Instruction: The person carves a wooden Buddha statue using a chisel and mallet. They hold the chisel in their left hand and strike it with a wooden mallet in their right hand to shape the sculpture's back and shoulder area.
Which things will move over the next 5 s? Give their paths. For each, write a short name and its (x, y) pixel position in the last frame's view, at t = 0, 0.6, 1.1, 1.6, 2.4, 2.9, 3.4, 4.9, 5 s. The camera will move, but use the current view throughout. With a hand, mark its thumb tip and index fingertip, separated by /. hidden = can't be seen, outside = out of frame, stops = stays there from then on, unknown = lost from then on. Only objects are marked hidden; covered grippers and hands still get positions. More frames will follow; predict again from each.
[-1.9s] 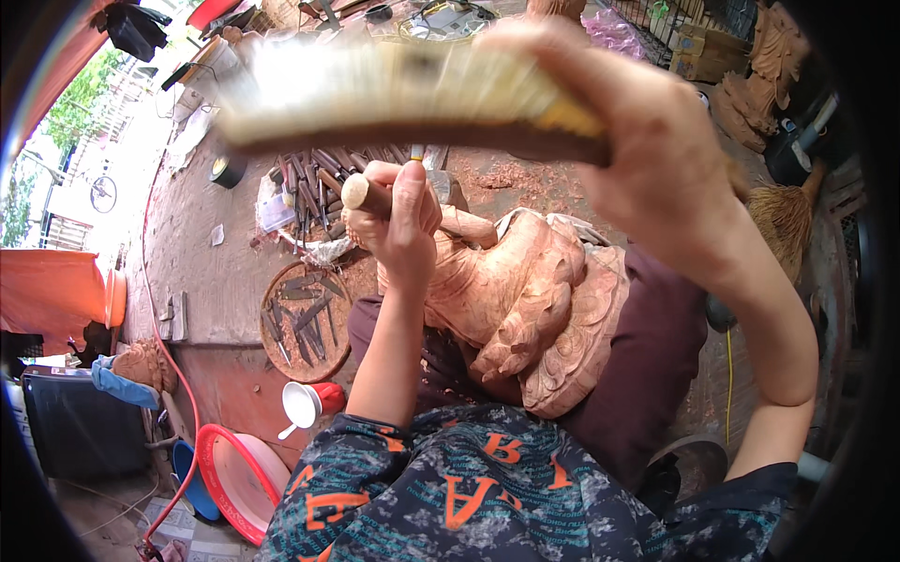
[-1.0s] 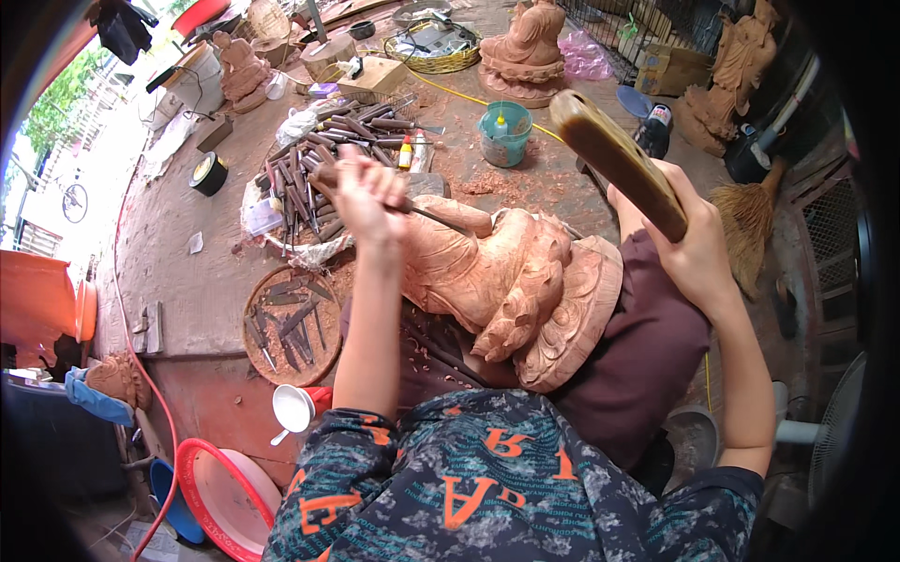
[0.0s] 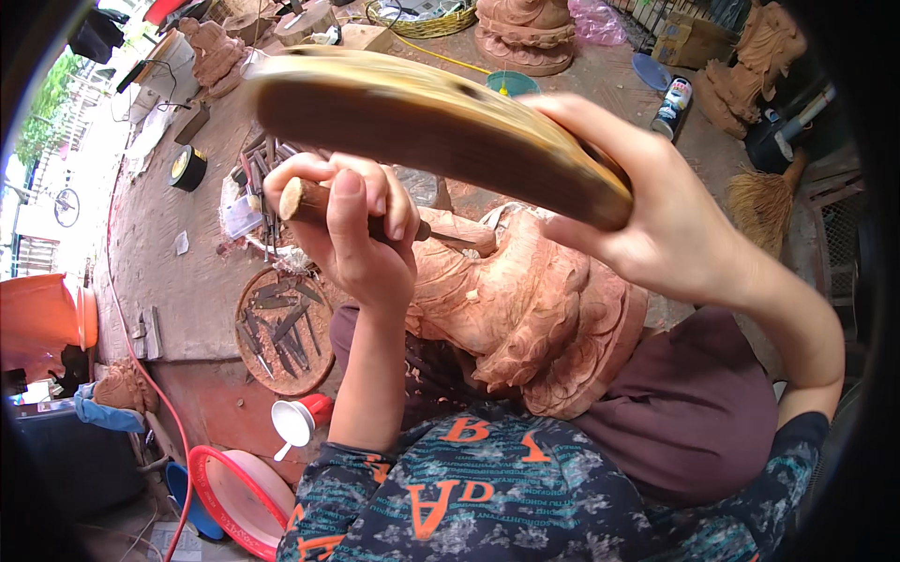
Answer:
flat wooden mallet with holes: (485, 140) (523, 79) (530, 138) (452, 97) (453, 132) (499, 190) (514, 265) (540, 35) (472, 32)
wooden-handled chisel: (387, 225) (399, 218) (396, 233) (395, 235) (393, 242) hidden hidden (341, 157) (316, 170)
left hand: (338, 170)/(317, 157) (374, 154)/(377, 178) (372, 183)/(375, 197) (346, 186)/(352, 207) (342, 193)/(361, 210) (296, 257)/(345, 265) (378, 280)/(391, 268) (257, 98)/(322, 87) (241, 114)/(294, 105)
right hand: (563, 220)/(523, 112) (528, 156)/(489, 66) (508, 129)/(442, 79) (508, 154)/(452, 87) (505, 140)/(426, 70) (538, 179)/(472, 129) (532, 254)/(462, 208) (482, 42)/outside (424, 49)/outside

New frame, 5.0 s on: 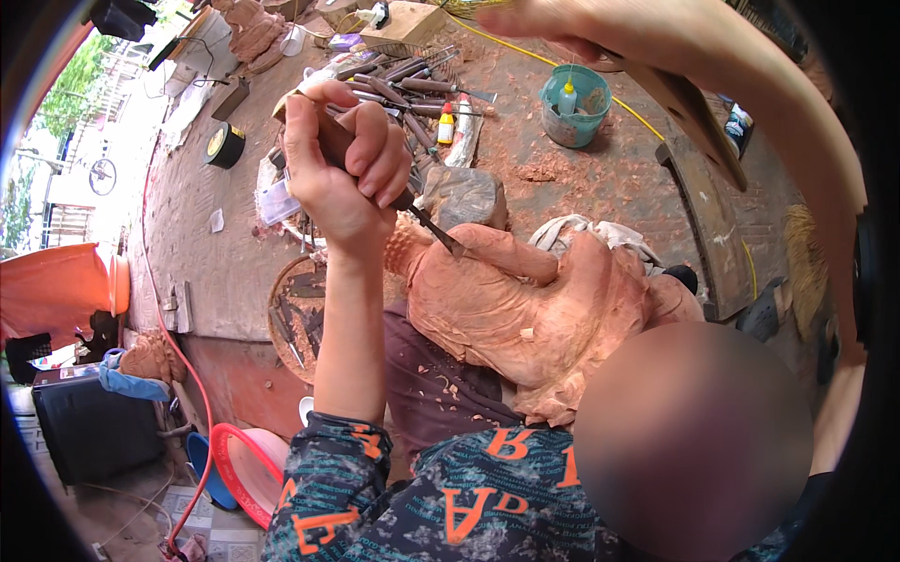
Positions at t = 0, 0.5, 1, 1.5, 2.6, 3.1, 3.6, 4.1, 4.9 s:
flat wooden mallet with holes: (605, 31) (630, 27) (338, 6) (681, 79) (679, 83) outside (503, 38) (642, 70) (690, 78)
wooden-handled chisel: (374, 176) (394, 171) (385, 173) (416, 158) (419, 166) (425, 175) (407, 193) (383, 192) (395, 195)
left hand: (279, 99)/(348, 92) (323, 89)/(375, 101) (316, 84)/(356, 101) (363, 61)/(415, 86) (369, 75)/(403, 101) (379, 83)/(410, 106) (338, 110)/(370, 131) (302, 111)/(347, 136) (315, 116)/(352, 142)
right hand: (540, 44)/outside (532, 28)/outside (584, 18)/outside (578, 4)/outside outside (575, 36)/(502, 6) (570, 42)/(503, 25) (569, 49)/(503, 6) (602, 65)/(528, 14)

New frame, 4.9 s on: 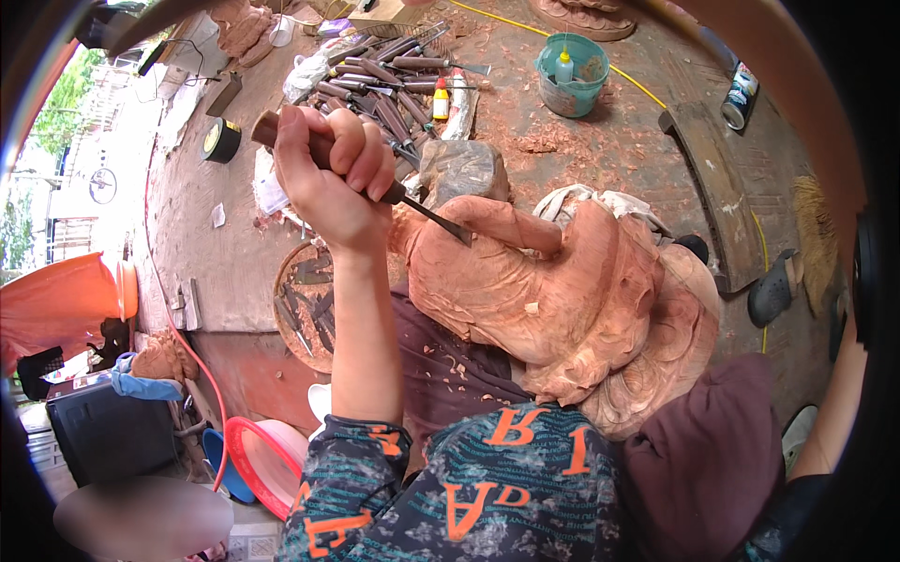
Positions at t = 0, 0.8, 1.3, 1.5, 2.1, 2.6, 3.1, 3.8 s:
flat wooden mallet with holes: (654, 17) (654, 31) (653, 35) (656, 40) outside (334, 26) (374, 27) (219, 13)
wooden-handled chisel: (367, 177) (399, 175) (386, 154) (394, 146) (392, 157) (392, 168) (392, 175) (409, 176)
left hand: (280, 109)/(319, 129) (318, 98)/(363, 117) (291, 70)/(349, 86) (317, 54)/(371, 75) (323, 69)/(354, 100) (316, 87)/(349, 115) (308, 108)/(350, 125) (329, 98)/(372, 118)
right hand: (556, 13)/outside (576, 18)/outside (574, 23)/outside (575, 33)/outside (584, 39)/outside (588, 49)/(501, 0) (584, 37)/outside (588, 22)/outside

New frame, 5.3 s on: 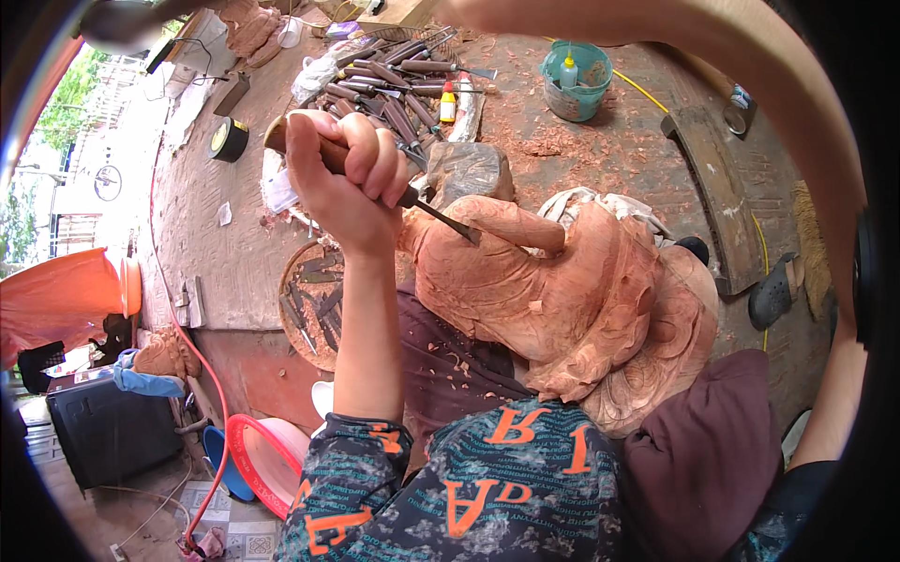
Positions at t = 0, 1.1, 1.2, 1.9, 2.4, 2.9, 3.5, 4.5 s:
flat wooden mallet with holes: (675, 53) (626, 44) (420, 14) outside (457, 92) (476, 89) (562, 142) (477, 4)
wooden-handled chisel: (377, 180) (393, 183) (392, 184) (377, 227) (394, 236) (412, 234) (430, 245) (402, 168)
left hand: (287, 119)/(335, 132) (300, 118)/(346, 132) (301, 116)/(347, 132) (242, 207)/(301, 185) (275, 202)/(328, 197) (299, 195)/(358, 195) (334, 203)/(375, 200) (324, 83)/(359, 109)
right hand: (513, 5)/outside outside outside (531, 18)/outside (495, 50)/(404, 21) (533, 54)/(438, 17) (618, 82)/(519, 18) (573, 18)/outside

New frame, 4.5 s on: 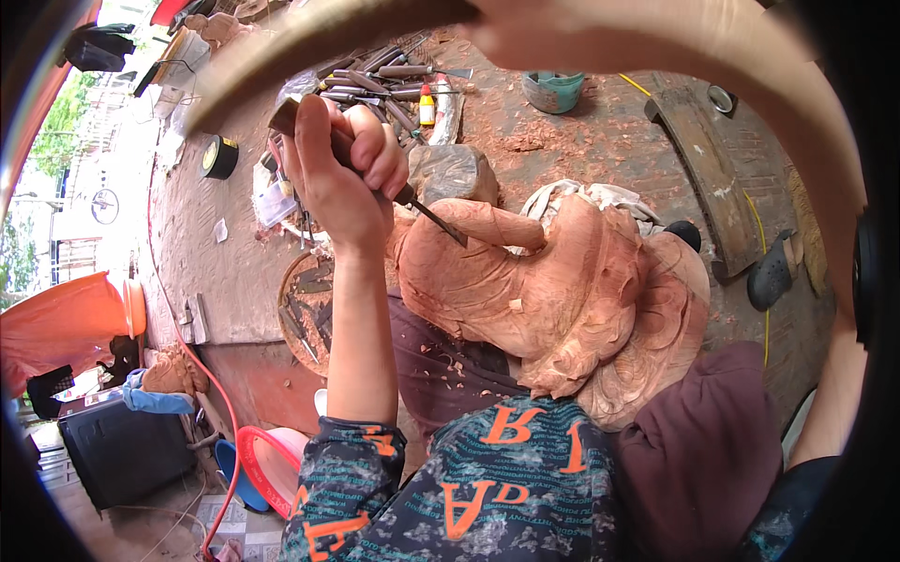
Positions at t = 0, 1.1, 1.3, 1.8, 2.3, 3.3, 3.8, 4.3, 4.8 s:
flat wooden mallet with holes: (429, 11) (614, 63) (311, 6) (526, 23) (514, 27) (488, 37) (616, 30) (628, 139) (633, 195)
wooden-handled chisel: (380, 176) (391, 182) (393, 183) (376, 203) (408, 175) (405, 192) (398, 200) (665, 321) (608, 282)
left hand: (299, 99)/(335, 121) (320, 105)/(349, 135) (321, 105)/(350, 136) (256, 157)/(316, 152) (330, 95)/(376, 123) (334, 117)/(360, 145) (320, 140)/(356, 155) (719, 398)/(737, 373) (682, 314)/(695, 293)
right hand: (525, 13)/outside (509, 17)/outside (514, 12)/outside (600, 35)/outside (615, 41)/outside (561, 45)/outside (537, 60)/(463, 4) (647, 201)/(634, 137) (643, 241)/(652, 176)

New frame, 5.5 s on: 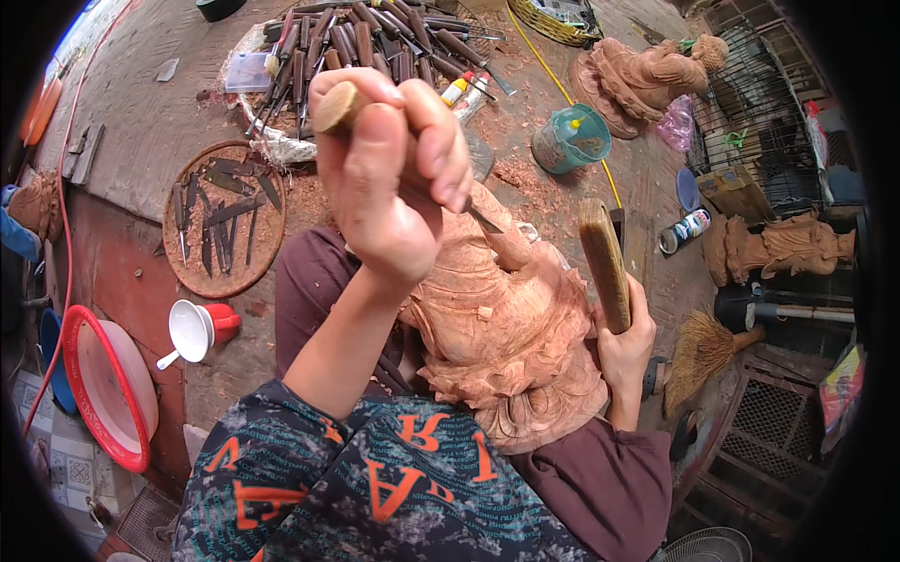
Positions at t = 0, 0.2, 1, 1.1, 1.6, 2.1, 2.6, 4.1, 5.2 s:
flat wooden mallet with holes: (607, 274) (608, 273) (682, 184) (729, 157) (603, 25) (685, 106) (590, 129) (597, 164) (609, 57)
wooden-handled chisel: (426, 169) (410, 178) (427, 184) (435, 178) (430, 175) (442, 185) (445, 199) (452, 150) (456, 142)
left hand: (346, 114)/(414, 90) (324, 120)/(405, 116) (365, 108)/(408, 131) (366, 97)/(404, 122) (366, 88)/(401, 120) (326, 91)/(400, 130) (345, 115)/(403, 146) (365, 18)/(444, 54) (453, 22)/(467, 64)
right hand: (602, 306)/(621, 270) (603, 306)/(622, 269) (644, 237)/(653, 209) (659, 152)/(670, 123) (673, 83)/(642, 38) (659, 157)/(645, 100) (638, 153)/(617, 81) (604, 255)/(613, 179) (660, 109)/(634, 63)

